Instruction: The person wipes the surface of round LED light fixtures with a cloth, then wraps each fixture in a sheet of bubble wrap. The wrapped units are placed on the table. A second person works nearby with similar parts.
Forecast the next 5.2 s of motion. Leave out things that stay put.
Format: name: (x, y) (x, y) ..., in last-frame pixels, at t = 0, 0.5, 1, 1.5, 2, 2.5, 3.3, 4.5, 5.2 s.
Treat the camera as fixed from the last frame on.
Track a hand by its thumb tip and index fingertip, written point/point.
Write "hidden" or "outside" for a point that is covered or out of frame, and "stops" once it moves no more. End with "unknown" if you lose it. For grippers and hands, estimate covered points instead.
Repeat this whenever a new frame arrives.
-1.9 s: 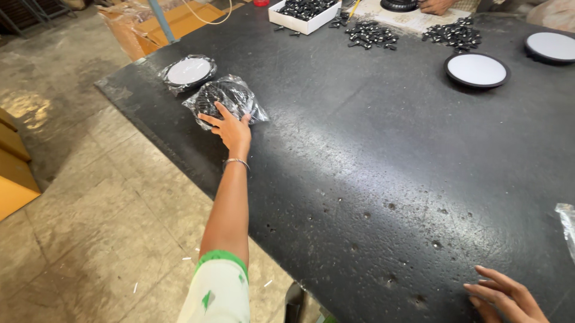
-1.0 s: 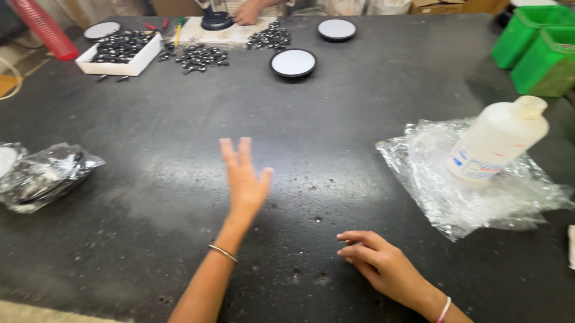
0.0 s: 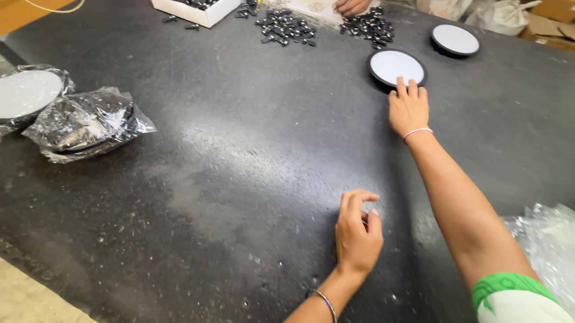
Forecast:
round black and white LED light fixture: (396, 69) (400, 87) outside outside (384, 287) outside outside outside (414, 322)
small white cloth: outside outside outside outside outside (444, 302) outside outside (444, 279)
left hand: (372, 211)/(375, 197) (372, 214)/(368, 197) (360, 226)/(352, 212) (380, 271)/(374, 256) (377, 229)/(372, 223) (405, 283)/(417, 269) (388, 314)/(401, 280) (394, 288)/(400, 276) (398, 272)/(396, 264)
right hand: (392, 100)/(392, 88) (404, 120)/(402, 100) outside outside outside outside outside outside outside/(458, 308)

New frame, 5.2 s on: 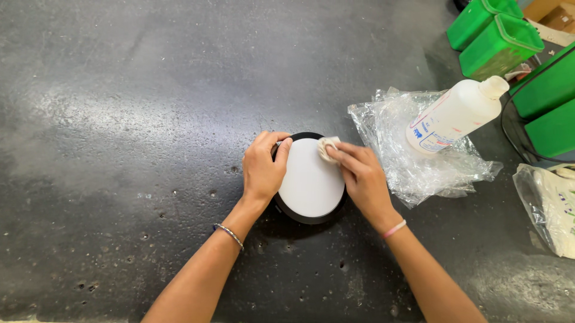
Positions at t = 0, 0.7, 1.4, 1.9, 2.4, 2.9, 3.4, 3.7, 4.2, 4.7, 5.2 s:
round black and white LED light fixture: (309, 178) (307, 175) (304, 176) (304, 183) (282, 160) (295, 162) stops
small white cloth: (329, 149) (322, 137) (331, 179) (322, 196) (467, 203) (490, 227) stops
white plastic bottle: (454, 116) (454, 116) (454, 116) (454, 116) (454, 116) (454, 116) (509, 128) (574, 131) (488, 126) (471, 125) (471, 123)
clear plastic wrapping bag: hidden hidden hidden hidden hidden hidden hidden (431, 154) (363, 55) (245, 79) (281, 97)
left hand: (288, 141)/(286, 138) (281, 138)/(280, 138) (280, 149)/(282, 141) (281, 152)/(283, 144) (250, 140)/(250, 131) (257, 137)/(255, 123) (401, 165)/(421, 158) (412, 156)/(416, 154) (332, 69)/(326, 74) (223, 103)/(214, 107) (244, 115)/(239, 116)
right hand: (342, 167)/(329, 150) (328, 154)/(322, 140) (347, 189)/(333, 181) (340, 214)/(330, 196) (483, 229)/(484, 211) (455, 139)/(527, 121) (481, 117)/(558, 106) (541, 120)/outside (467, 125)/(545, 98) (453, 125)/(531, 106) (344, 136)/(345, 117)

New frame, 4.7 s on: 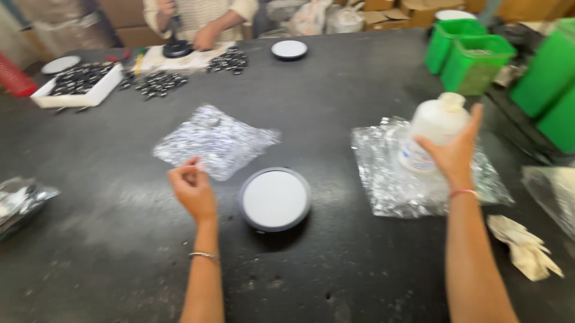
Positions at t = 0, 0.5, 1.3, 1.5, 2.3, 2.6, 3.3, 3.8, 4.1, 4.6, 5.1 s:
round black and white LED light fixture: (275, 199) (275, 199) (275, 199) (272, 195) (315, 184) (307, 190) (297, 212) (295, 214) (292, 214) (290, 208) (285, 202)
clear plastic wrapping bag: (214, 143) (240, 149) (208, 162) (190, 177) (194, 184) (214, 184) (210, 201) (222, 207) (234, 200) (248, 191) (261, 189)
left hand: (200, 163)/(192, 167) (215, 168)/(209, 170) (210, 170)/(207, 168) (229, 168)/(224, 167) (234, 195)/(238, 172) (250, 200)/(260, 172) (260, 201)/(266, 175) (274, 205)/(279, 178) (282, 210)/(290, 183) (292, 212)/(301, 184) (301, 219)/(312, 189)
right hand: (416, 139)/(481, 104) (297, 169)/(299, 153) (277, 218)/(274, 197) (270, 231)/(255, 208) (349, 192)/(340, 175) (343, 199)/(334, 177) (329, 212)/(321, 191) (323, 215)/(313, 200) (321, 216)/(313, 200) (318, 217)/(314, 209) (314, 221)/(309, 206)

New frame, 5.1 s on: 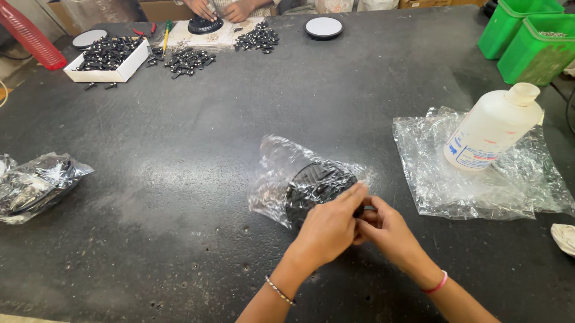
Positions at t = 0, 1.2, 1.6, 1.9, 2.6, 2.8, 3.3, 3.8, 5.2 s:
round black and white LED light fixture: (323, 196) (324, 196) (323, 194) (323, 191) (340, 199) (359, 240) (365, 243) (364, 221) (369, 251)
clear plastic wrapping bag: (305, 184) (323, 193) (328, 192) (329, 190) (334, 179) (357, 222) (362, 230) (371, 224) (369, 248)
left hand: (349, 219)/(362, 187) (363, 235)/(387, 193) (344, 248)/(355, 181) (333, 242)/(350, 185) (306, 168)/(320, 172) (324, 177)/(341, 185) (364, 222)/(357, 180) (362, 233)/(358, 187) (419, 297)/(388, 258)
right hand: (358, 220)/(352, 203) (364, 225)/(355, 214) (359, 217)/(357, 211) (366, 210)/(360, 202) (417, 179)/(406, 170) (390, 195)/(372, 197) (392, 204)/(377, 197) (384, 229)/(375, 201) (385, 242)/(380, 223)

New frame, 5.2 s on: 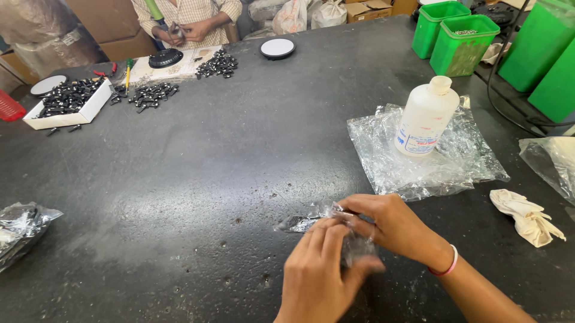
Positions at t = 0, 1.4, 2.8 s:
round black and white LED light fixture: (331, 229) (333, 221) (277, 197)
clear plastic wrapping bag: (331, 227) (337, 224) (274, 196)
left hand: (372, 256)/(343, 229) (335, 224)/(334, 218) (251, 207)/(243, 201)
right hand: (346, 221)/(340, 206) (347, 216)/(339, 205) (373, 187)/(364, 169)

